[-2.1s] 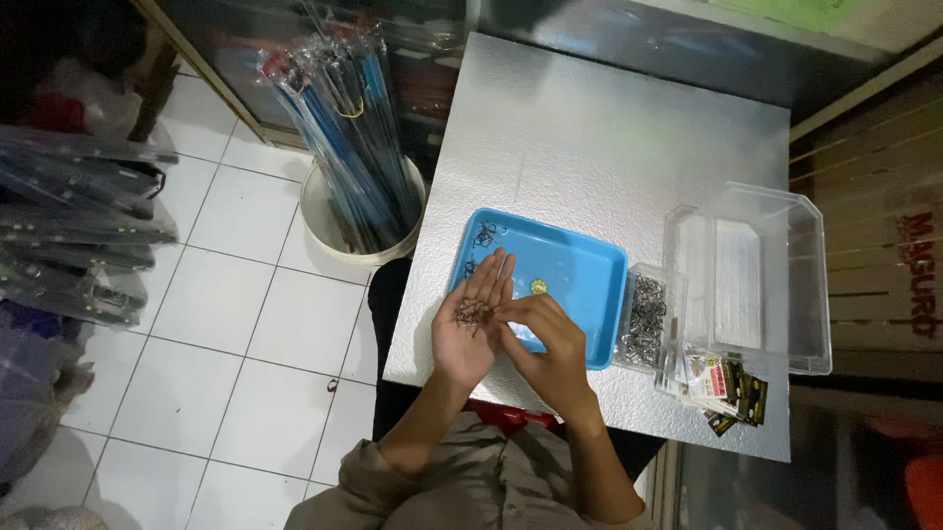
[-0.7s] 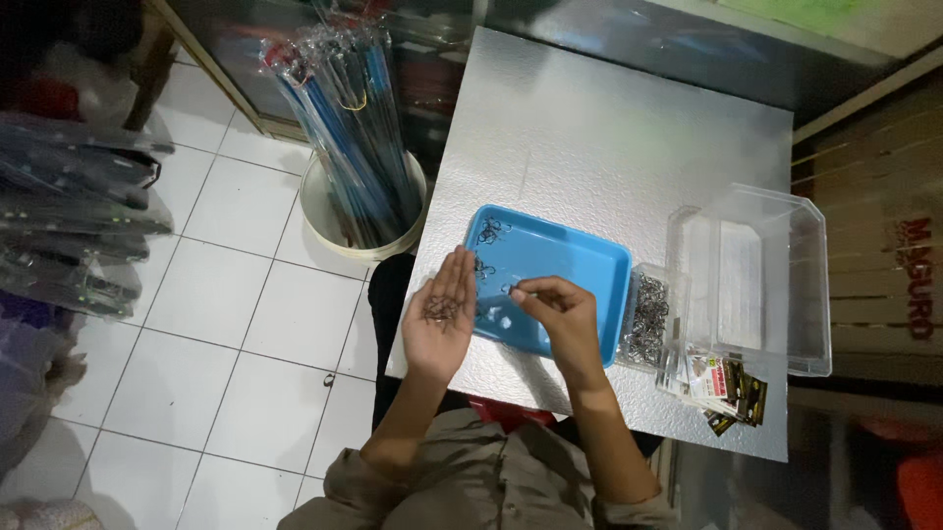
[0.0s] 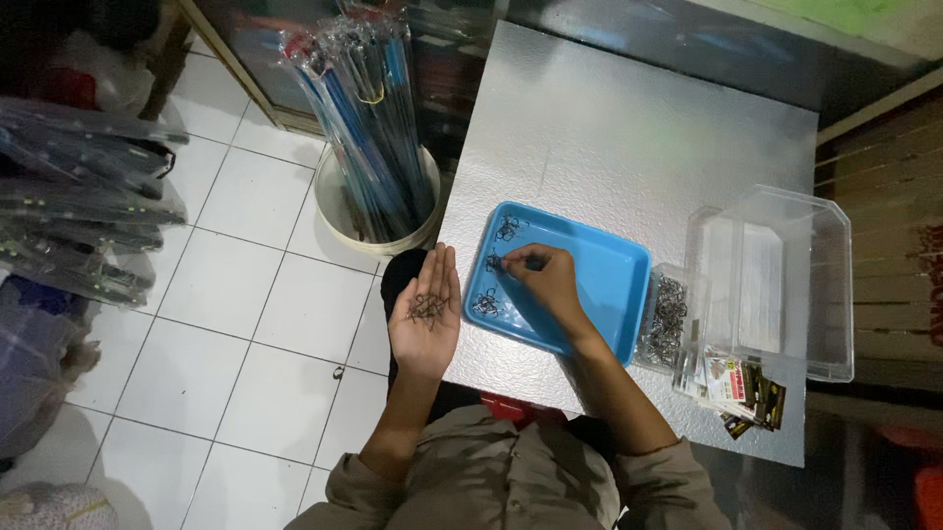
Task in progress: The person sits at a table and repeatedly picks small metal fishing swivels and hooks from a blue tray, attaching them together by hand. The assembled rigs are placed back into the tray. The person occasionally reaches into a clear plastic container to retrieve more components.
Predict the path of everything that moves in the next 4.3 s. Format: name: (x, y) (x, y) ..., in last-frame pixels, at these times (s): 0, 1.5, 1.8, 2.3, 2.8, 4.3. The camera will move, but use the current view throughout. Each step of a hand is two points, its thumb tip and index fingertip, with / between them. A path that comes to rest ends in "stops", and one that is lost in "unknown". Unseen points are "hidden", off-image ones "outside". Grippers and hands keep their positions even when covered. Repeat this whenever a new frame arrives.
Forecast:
handful of dark metal fishing hooks: (426, 306) (466, 304) (531, 314) (556, 330) (546, 327) (535, 325)
left hand: (413, 281)/(432, 251) (454, 271)/(484, 241) (521, 277)/(563, 254) (551, 290)/(598, 273) (545, 294)/(576, 278) (536, 294)/(562, 276)
right hand: (503, 268)/(503, 258) (575, 303)/(574, 291) (587, 338)/(590, 325) (585, 345)/(585, 339) (589, 344)/(585, 338) (594, 338)/(617, 349)

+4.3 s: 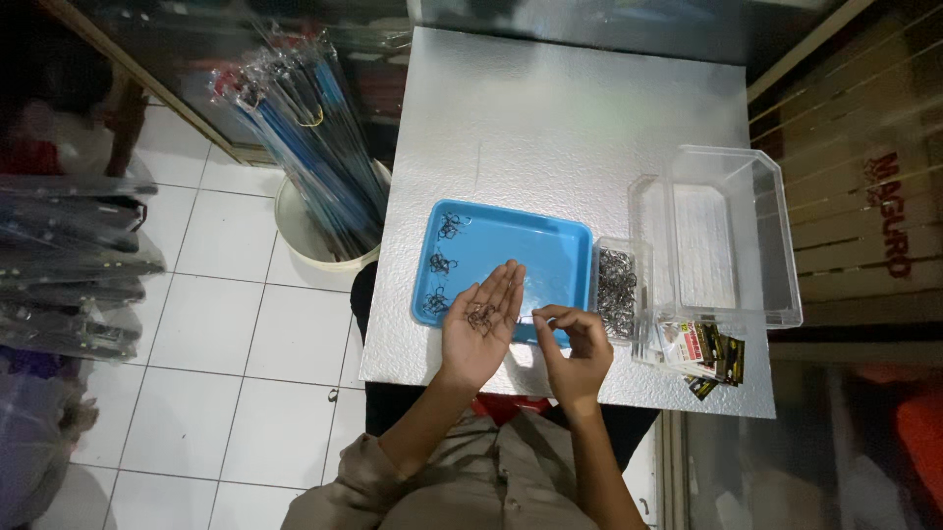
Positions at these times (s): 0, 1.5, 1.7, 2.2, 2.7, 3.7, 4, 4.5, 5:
handful of dark metal fishing hooks: (482, 317) (414, 314) (416, 315) (427, 303) (458, 306) (437, 304) (417, 305) (420, 304) (446, 297)
left hand: (478, 286)/(503, 265) (402, 286)/(419, 264) (402, 286)/(420, 264) (417, 268)/(447, 240) (446, 269)/(484, 241) (427, 273)/(450, 248) (407, 274)/(426, 246) (411, 274)/(432, 246) (431, 269)/(467, 236)
right hand: (535, 320)/(558, 328) (512, 232)/(512, 226) (512, 237)/(511, 224) (502, 258)/(497, 250) (485, 316)/(485, 314) (514, 256)/(514, 261) (510, 229)/(512, 237) (517, 230)/(517, 230) (461, 314)/(461, 302)

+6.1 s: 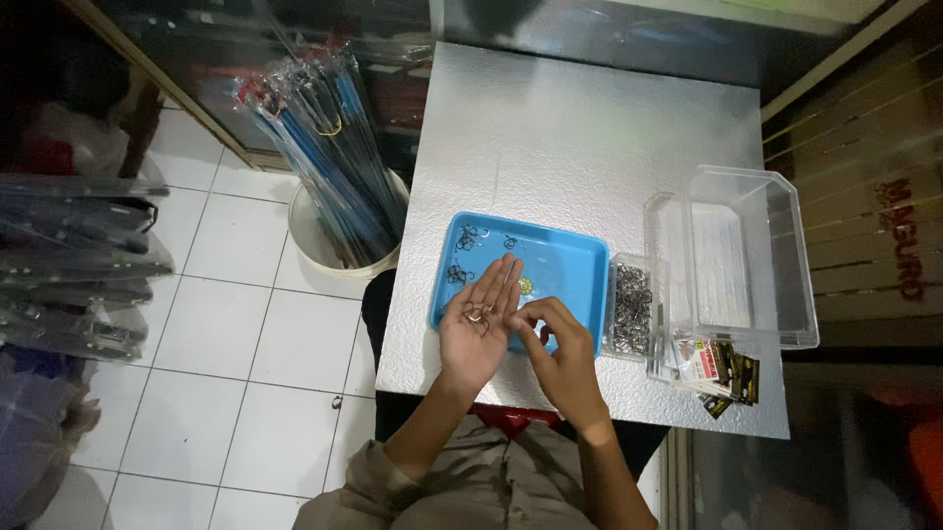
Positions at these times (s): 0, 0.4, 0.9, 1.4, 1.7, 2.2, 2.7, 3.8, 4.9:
handful of dark metal fishing hooks: (477, 315) (476, 314) (460, 317) (449, 315) (448, 315) (451, 314) (465, 309) (471, 307) (442, 310)
left hand: (471, 284)/(499, 259) (471, 286)/(499, 260) (453, 289)/(479, 263) (441, 286)/(465, 261) (440, 286)/(462, 260) (445, 284)/(468, 259) (456, 276)/(487, 247) (459, 278)/(489, 247) (432, 282)/(457, 252)
right hand: (514, 319)/(511, 322) (524, 308)/(522, 311) (533, 272)/(535, 274) (540, 241)/(539, 247) (535, 239)/(538, 240) (532, 239)/(532, 239) (490, 331)/(489, 315) (481, 331)/(485, 319) (529, 242)/(527, 242)

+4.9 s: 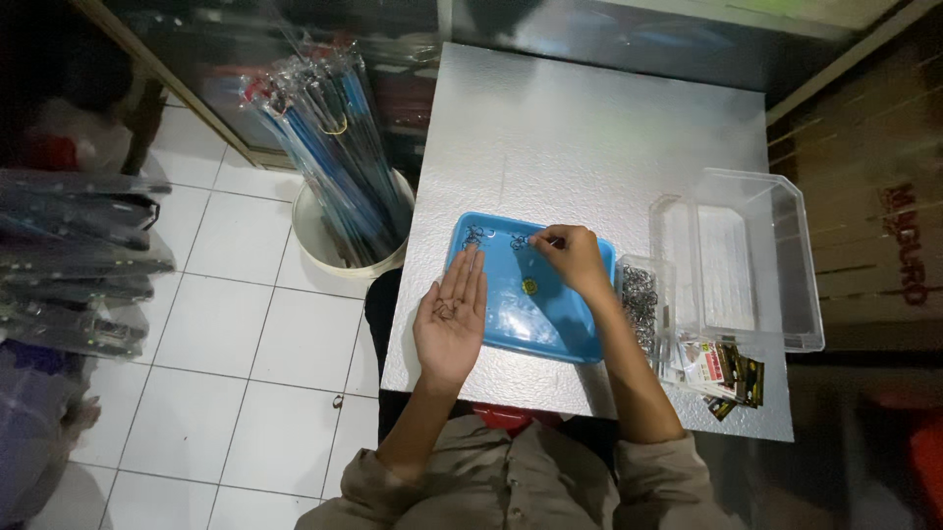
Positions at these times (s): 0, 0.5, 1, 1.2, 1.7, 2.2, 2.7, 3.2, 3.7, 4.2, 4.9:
blue plastic tray: (528, 287) (528, 287) (528, 287) (528, 287) (528, 287) (528, 287) (528, 287) (524, 287) (523, 306) stops
handful of dark metal fishing hooks: (446, 309) (452, 309) (474, 307) (478, 309) (484, 307) (459, 300) (452, 301) (463, 302) (462, 307) (481, 305) (485, 307)
left hand: (437, 281)/(462, 252) (445, 281)/(474, 251) (473, 284)/(498, 249) (479, 283)/(504, 251) (485, 282)/(512, 253) (458, 274)/(481, 247) (451, 273)/(472, 248) (463, 277)/(485, 252) (461, 281)/(485, 254) (481, 280)/(507, 252) (485, 279)/(510, 252)
right hand: (533, 242)/(531, 243) (527, 245)/(526, 242) (497, 311)/(490, 299) (498, 315)/(494, 306) (507, 313)/(504, 307) (534, 248)/(532, 239) (535, 246)/(531, 239) (499, 334)/(497, 333) (499, 356)/(495, 352) (499, 314)/(495, 304) (513, 300)/(511, 303)

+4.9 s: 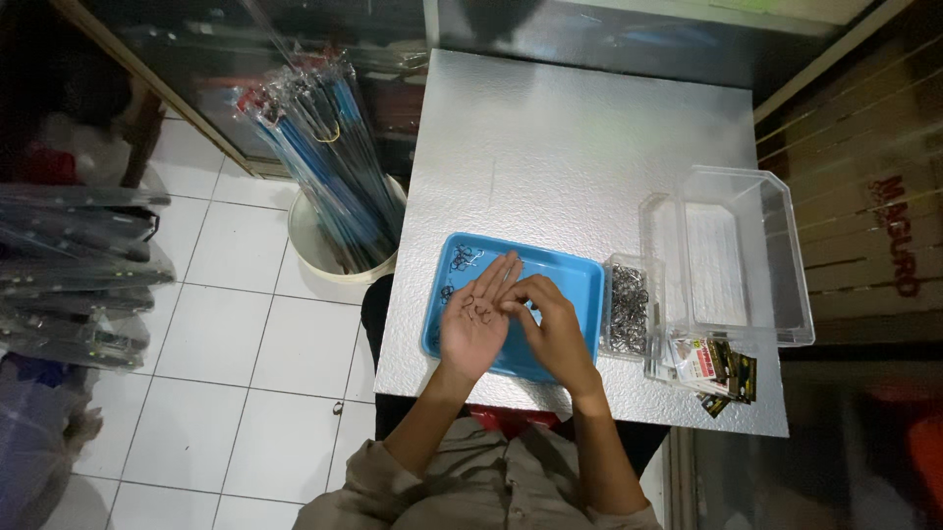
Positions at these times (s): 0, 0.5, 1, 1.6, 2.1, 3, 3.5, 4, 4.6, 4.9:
handful of dark metal fishing hooks: (477, 309) (464, 308) (450, 306) (462, 304) (460, 305) (454, 306) (459, 306) (457, 306) (441, 308) (468, 304)
left hand: (476, 281)/(500, 254) (461, 281)/(489, 255) (446, 280)/(469, 253) (459, 280)/(480, 248) (462, 282)/(484, 253) (453, 278)/(475, 251) (460, 276)/(484, 249) (458, 278)/(479, 251) (439, 276)/(458, 250) (464, 274)/(485, 245)
right hand: (503, 301)/(501, 304) (534, 267)/(533, 273) (532, 261)/(533, 264) (485, 312)/(481, 298) (489, 317)/(487, 310) (501, 290)/(497, 278) (477, 307)/(475, 302) (518, 280)/(516, 280) (536, 275)/(532, 268) (475, 319)/(472, 306)

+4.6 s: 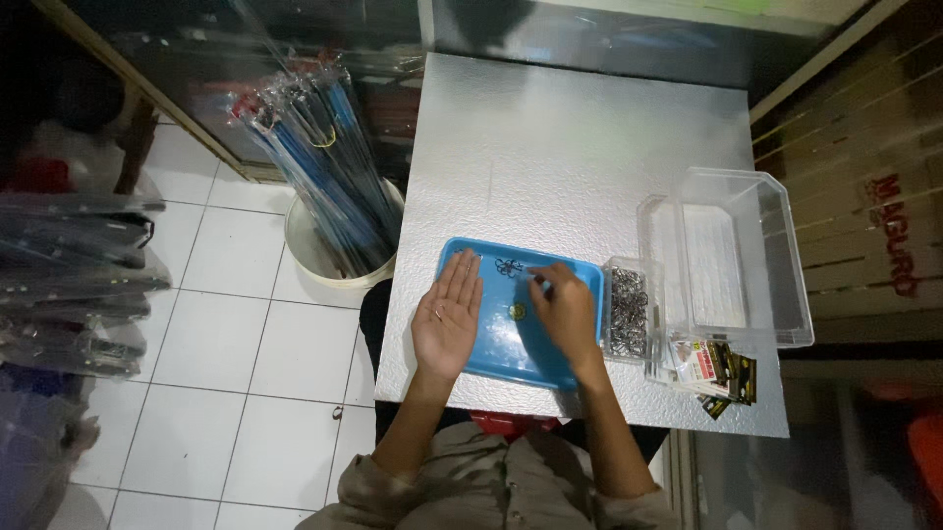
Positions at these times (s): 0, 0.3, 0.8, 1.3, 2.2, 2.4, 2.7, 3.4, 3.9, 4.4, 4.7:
handful of dark metal fishing hooks: (439, 314) (466, 310) (473, 314) (513, 273) (511, 254) stops
left hand: (437, 281)/(455, 255) (462, 279)/(482, 249) (463, 282)/(483, 253) (411, 295)/(427, 262) (589, 294)/(592, 271) (588, 299)/(596, 274) (586, 315)/(598, 285) (584, 297)/(617, 281) (590, 292)/(606, 267) (555, 304)/(568, 284) (556, 303)/(570, 285)
right hand: (533, 279)/(529, 272) (473, 325)/(470, 312) (475, 321)/(477, 315) (515, 278)/(516, 276) (677, 371)/(675, 362) (693, 372)/(686, 363) (684, 365)/(683, 355) (684, 365)/(682, 355) (620, 321)/(612, 311) (612, 303)/(600, 292) (613, 302)/(601, 294)

